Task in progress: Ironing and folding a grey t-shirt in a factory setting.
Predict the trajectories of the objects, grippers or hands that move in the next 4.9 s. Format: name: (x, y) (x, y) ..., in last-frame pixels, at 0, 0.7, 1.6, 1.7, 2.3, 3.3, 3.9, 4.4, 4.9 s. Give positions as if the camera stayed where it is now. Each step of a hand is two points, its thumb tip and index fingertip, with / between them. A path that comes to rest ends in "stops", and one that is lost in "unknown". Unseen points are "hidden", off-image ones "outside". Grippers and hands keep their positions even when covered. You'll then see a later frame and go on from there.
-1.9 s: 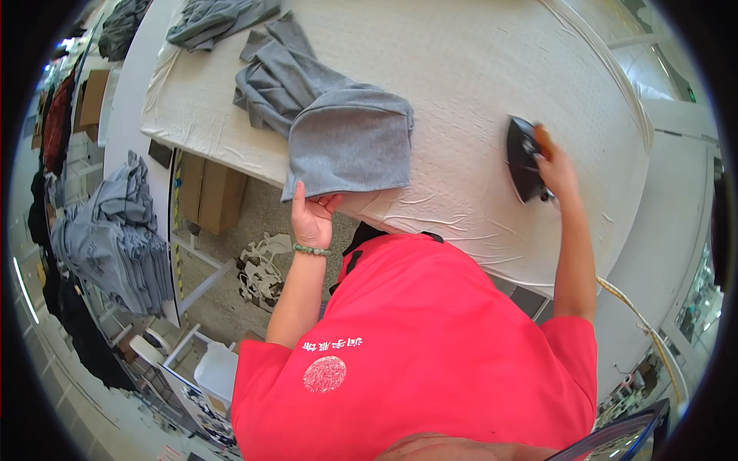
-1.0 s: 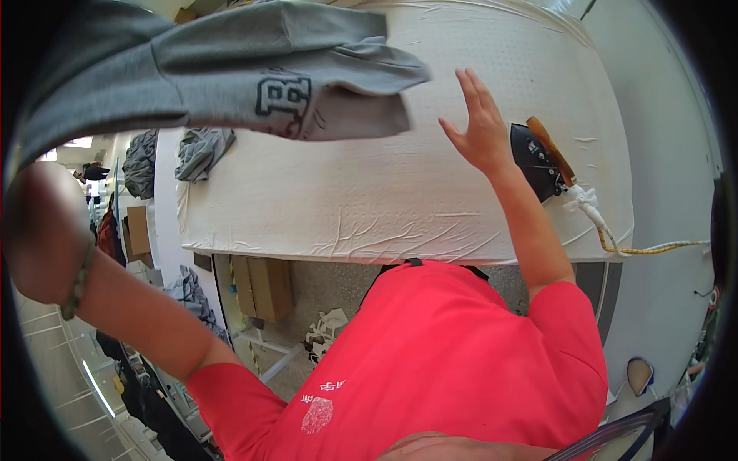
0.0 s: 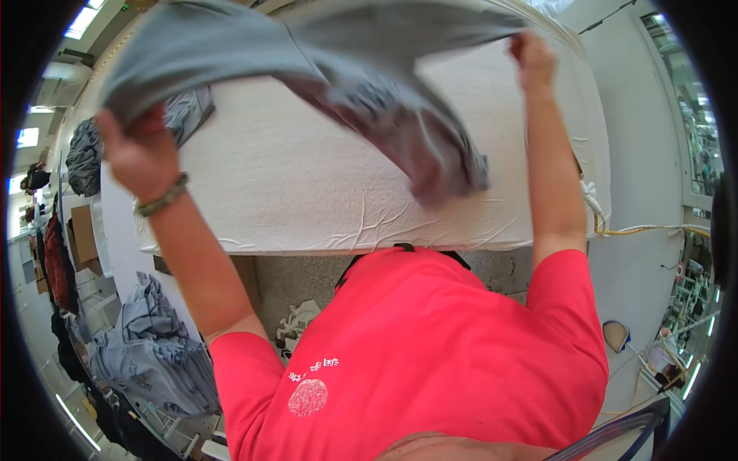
grey hooded long-sleeve shirt: (346, 75) (318, 117) (326, 103) (325, 116) (349, 77) (323, 143) (325, 138) (320, 135) (339, 137)
left hand: (106, 123)/(123, 90) (298, 177)/(306, 180) (269, 132)/(275, 124) (254, 156)/(258, 137) (166, 123)/(168, 108) (334, 198)/(328, 203) (417, 184)/(420, 160) (400, 177)/(396, 151) (481, 193)/(488, 174)
right hand: (519, 38)/(515, 46) (516, 175)/(516, 177) (493, 180)/(491, 180) (532, 189)/(529, 185) (571, 126)/(559, 108) (511, 189)/(502, 172) (459, 199)/(456, 171) (424, 186)/(420, 163) (510, 189)/(515, 177)

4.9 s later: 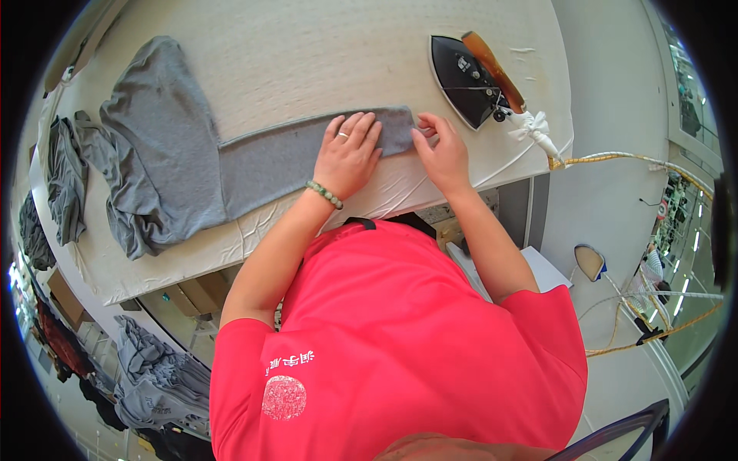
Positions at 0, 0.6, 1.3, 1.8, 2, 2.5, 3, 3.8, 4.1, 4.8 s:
grey hooded long-sleeve shirt: (179, 159) (177, 156) (178, 157) (181, 154) (182, 155) (176, 157) (183, 161) (194, 164) (189, 157) (175, 138)
black steam iron with wooden handle: (472, 80) (472, 80) (472, 80) (458, 80) (456, 78) (443, 117) (428, 112) (268, 129) (260, 166) (482, 76)
left hand: (373, 149)/(377, 123) (384, 145)/(386, 123) (396, 135)/(399, 109) (388, 136)/(396, 109) (397, 135)/(399, 110) (403, 142)/(395, 108) (378, 138)/(375, 112) (261, 196)/(245, 183) (200, 236)/(203, 233) (134, 198)/(139, 190)
right hand: (414, 134)/(420, 115) (397, 131)/(393, 108) (412, 141)/(413, 134) (469, 67)/(481, 47) (469, 64)/(479, 52) (465, 122)/(456, 92) (440, 119)/(439, 101) (259, 131)/(269, 111) (262, 189)/(261, 168) (482, 62)/(494, 60)

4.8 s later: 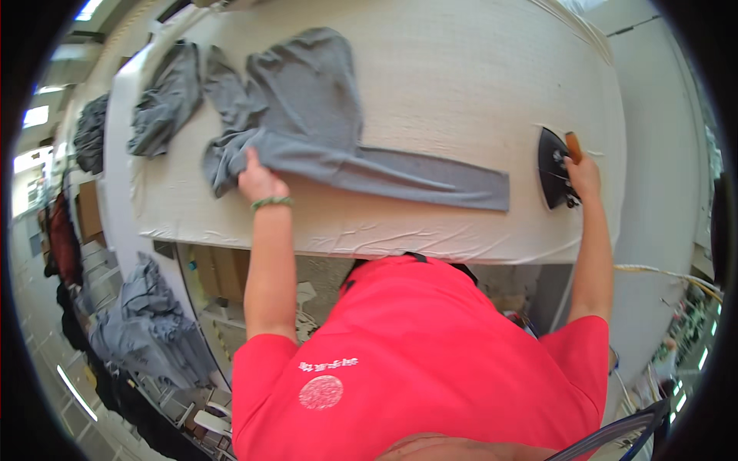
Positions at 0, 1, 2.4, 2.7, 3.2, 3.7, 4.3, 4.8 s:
grey hooded long-sleeve shirt: (306, 121) (327, 173) (291, 153) (238, 208) (320, 150) (288, 151) (313, 156) (309, 134)
left hand: (246, 150)/(251, 147) (111, 285)/(120, 248) (216, 133)/(222, 144) (73, 219)/(82, 221) (335, 101)/(325, 103) (339, 151)/(346, 144) (341, 117)/(335, 120) (355, 162)/(365, 154)
right hand: (563, 157)/(570, 157) (552, 105)/(546, 93) (480, 150)/(477, 136) (429, 209)/(426, 167) (491, 198)/(494, 183) (495, 195)/(508, 183) (449, 192)/(476, 172) (448, 196)/(468, 176)

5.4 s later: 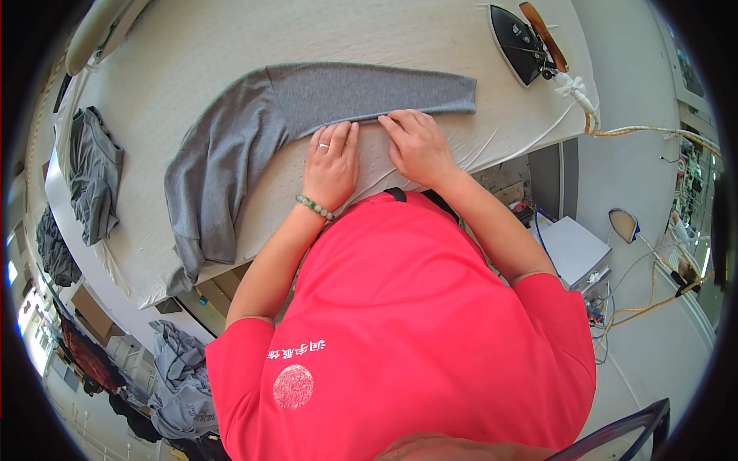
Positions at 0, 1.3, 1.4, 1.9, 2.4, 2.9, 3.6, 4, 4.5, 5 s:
grey hooded long-sleeve shirt: (248, 127) (254, 124) (259, 120) (260, 113) (256, 118) (258, 127) (254, 128) (255, 128) (254, 128) (237, 148)
black steam iron with wooden handle: (525, 44) (525, 44) (525, 44) (525, 44) (525, 44) (525, 44) (515, 39) (481, 96) (472, 121) (379, 129)
left hand: (353, 151)/(355, 123) (353, 148)/(356, 124) (355, 148)/(359, 125) (404, 142)/(411, 120) (428, 138)/(433, 115) (451, 137)/(457, 114) (454, 136)/(461, 114) (452, 137)/(459, 115) (399, 131)/(400, 119) (305, 147)/(304, 133)
right hand: (395, 139)/(385, 119) (394, 136)/(387, 123) (397, 139)/(393, 125) (466, 98)/(470, 101) (457, 97)/(457, 88) (465, 93)/(461, 71) (523, 26)/(527, 26) (487, 79)/(489, 68) (481, 118)/(480, 98) (390, 131)/(395, 109)

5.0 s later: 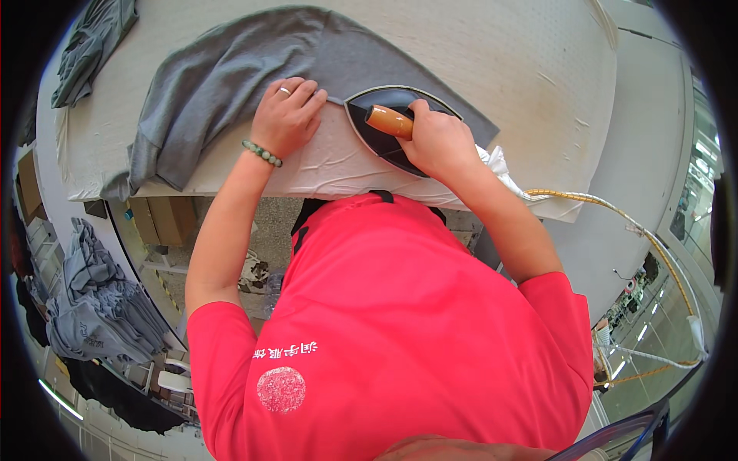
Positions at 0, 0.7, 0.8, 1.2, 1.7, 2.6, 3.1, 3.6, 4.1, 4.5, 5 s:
grey hooded long-sleeve shirt: (248, 71) (270, 60) (269, 63) (272, 58) outside (348, 113) (359, 111) (355, 120) outside (417, 28) (538, 71)
black steam iron with wooden handle: (395, 127) (364, 55) (391, 69) (530, 110) (546, 115) stops
left hand: (314, 106)/(323, 92) (170, 76)/(152, 67) (166, 90)/(150, 85) (153, 96)/(146, 95) unknown
right hand: (405, 134)/(419, 116) (376, 48)/(397, 43) (411, 53)/(430, 51) (545, 101)/(554, 97) (551, 132)/(553, 127) (419, 133)/(420, 124) (456, 132)/(454, 126) (427, 86)/(422, 79) (677, 215)/(683, 200) (629, 362)/(641, 349) (639, 276)/(637, 263)

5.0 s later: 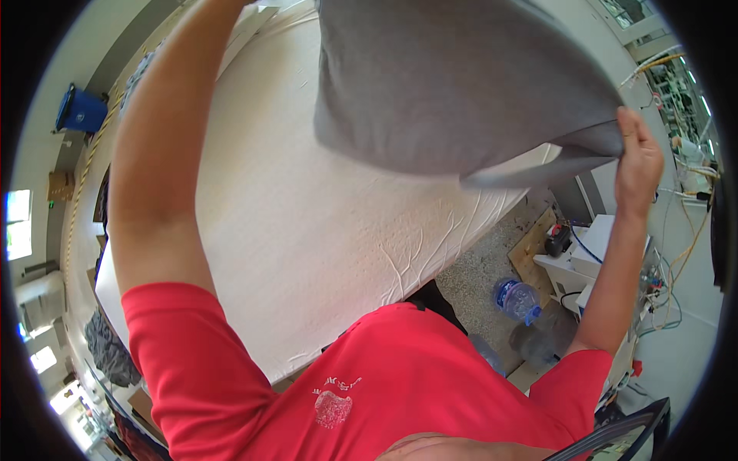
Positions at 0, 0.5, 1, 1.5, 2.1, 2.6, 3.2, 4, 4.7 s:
grey hooded long-sleeve shirt: (450, 86) (355, 163) (340, 188) (340, 200) (339, 202) (337, 207) (337, 198) (362, 176) (359, 186)
left hand: outside (222, 93)/(225, 87) (316, 218)/(321, 199) (236, 318)/(233, 314) (335, 312)/(339, 310) (344, 321)/(333, 334) (207, 316)/(202, 320) (328, 109)/(329, 111) (303, 113)/(309, 111)
right hand: (616, 114)/(610, 108) (405, 290)/(407, 281) (339, 305)/(340, 300) (402, 243)/(397, 234) (427, 189)/(428, 177) (436, 194)/(439, 186) (441, 197)/(447, 187) (438, 213)/(444, 206) (439, 217)/(437, 213)

